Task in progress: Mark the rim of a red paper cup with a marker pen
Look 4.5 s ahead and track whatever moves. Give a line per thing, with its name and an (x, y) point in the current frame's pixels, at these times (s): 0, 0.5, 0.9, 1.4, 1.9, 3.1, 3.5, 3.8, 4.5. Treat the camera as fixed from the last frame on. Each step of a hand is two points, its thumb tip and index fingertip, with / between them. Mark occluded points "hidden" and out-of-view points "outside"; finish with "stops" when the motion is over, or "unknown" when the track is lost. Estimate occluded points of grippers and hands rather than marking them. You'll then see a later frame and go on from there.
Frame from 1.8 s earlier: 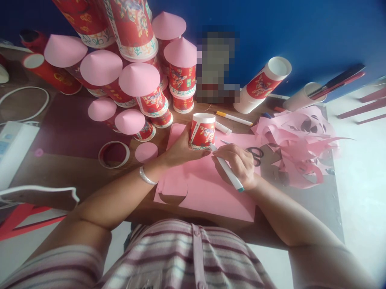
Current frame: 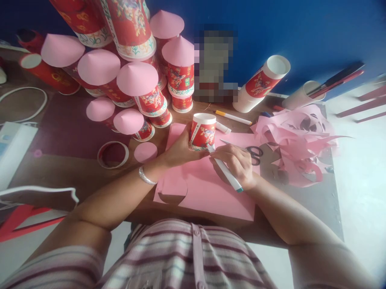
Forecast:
left hand: (218, 155)/(208, 128) (216, 154)/(205, 127) (215, 155)/(205, 129) (213, 154)/(202, 128) (210, 150)/(205, 124) (216, 156)/(205, 127) stops
right hand: (212, 157)/(206, 155) (212, 156)/(208, 156) (213, 156)/(209, 157) (211, 161)/(207, 163) (212, 160)/(207, 161) (213, 156)/(209, 154) stops

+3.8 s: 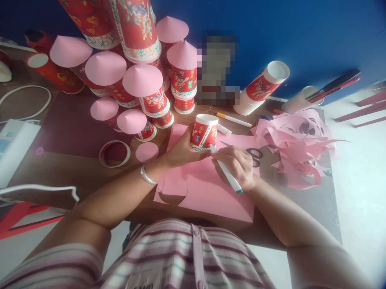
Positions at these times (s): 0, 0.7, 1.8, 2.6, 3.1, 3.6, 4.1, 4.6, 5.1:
left hand: (218, 158)/(206, 131) (218, 156)/(207, 130) (217, 157)/(205, 128) (218, 157)/(207, 128) (220, 156)/(208, 130) (218, 156)/(207, 130) (217, 156)/(205, 128) (217, 156)/(206, 126) (213, 147)/(205, 125)

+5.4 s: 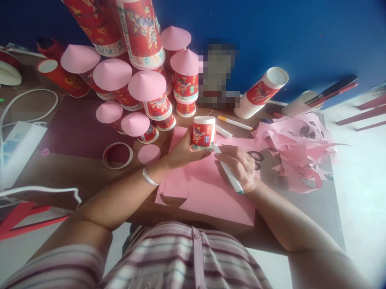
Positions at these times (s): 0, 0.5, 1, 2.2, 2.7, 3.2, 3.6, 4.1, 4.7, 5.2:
left hand: (216, 152)/(206, 129) (215, 156)/(207, 131) (216, 153)/(207, 130) (216, 157)/(208, 132) (214, 155)/(207, 132) (215, 156)/(207, 132) (216, 156)/(207, 132) (218, 158)/(207, 133) stops

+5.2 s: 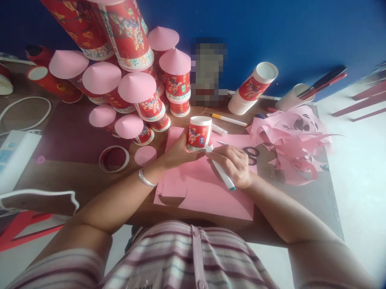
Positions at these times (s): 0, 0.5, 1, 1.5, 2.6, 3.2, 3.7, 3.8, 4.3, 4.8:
right hand: (209, 157)/(203, 155) (208, 157)/(201, 155) (209, 156)/(201, 153) (210, 156)/(203, 154) (209, 158)/(201, 155) (208, 159)/(200, 156) (209, 157)/(202, 155) (208, 158)/(202, 156) (206, 163)/(199, 163) (210, 157)/(204, 153)

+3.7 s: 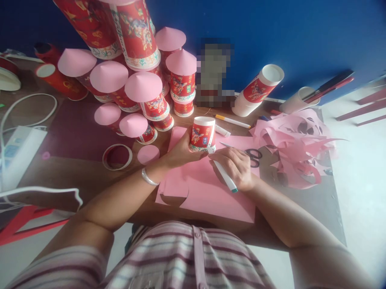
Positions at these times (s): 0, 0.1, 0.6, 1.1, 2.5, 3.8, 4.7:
right hand: (212, 158)/(205, 156) (212, 159)/(205, 157) (209, 164)/(203, 164) (213, 157)/(208, 154) (212, 159)/(205, 156) stops

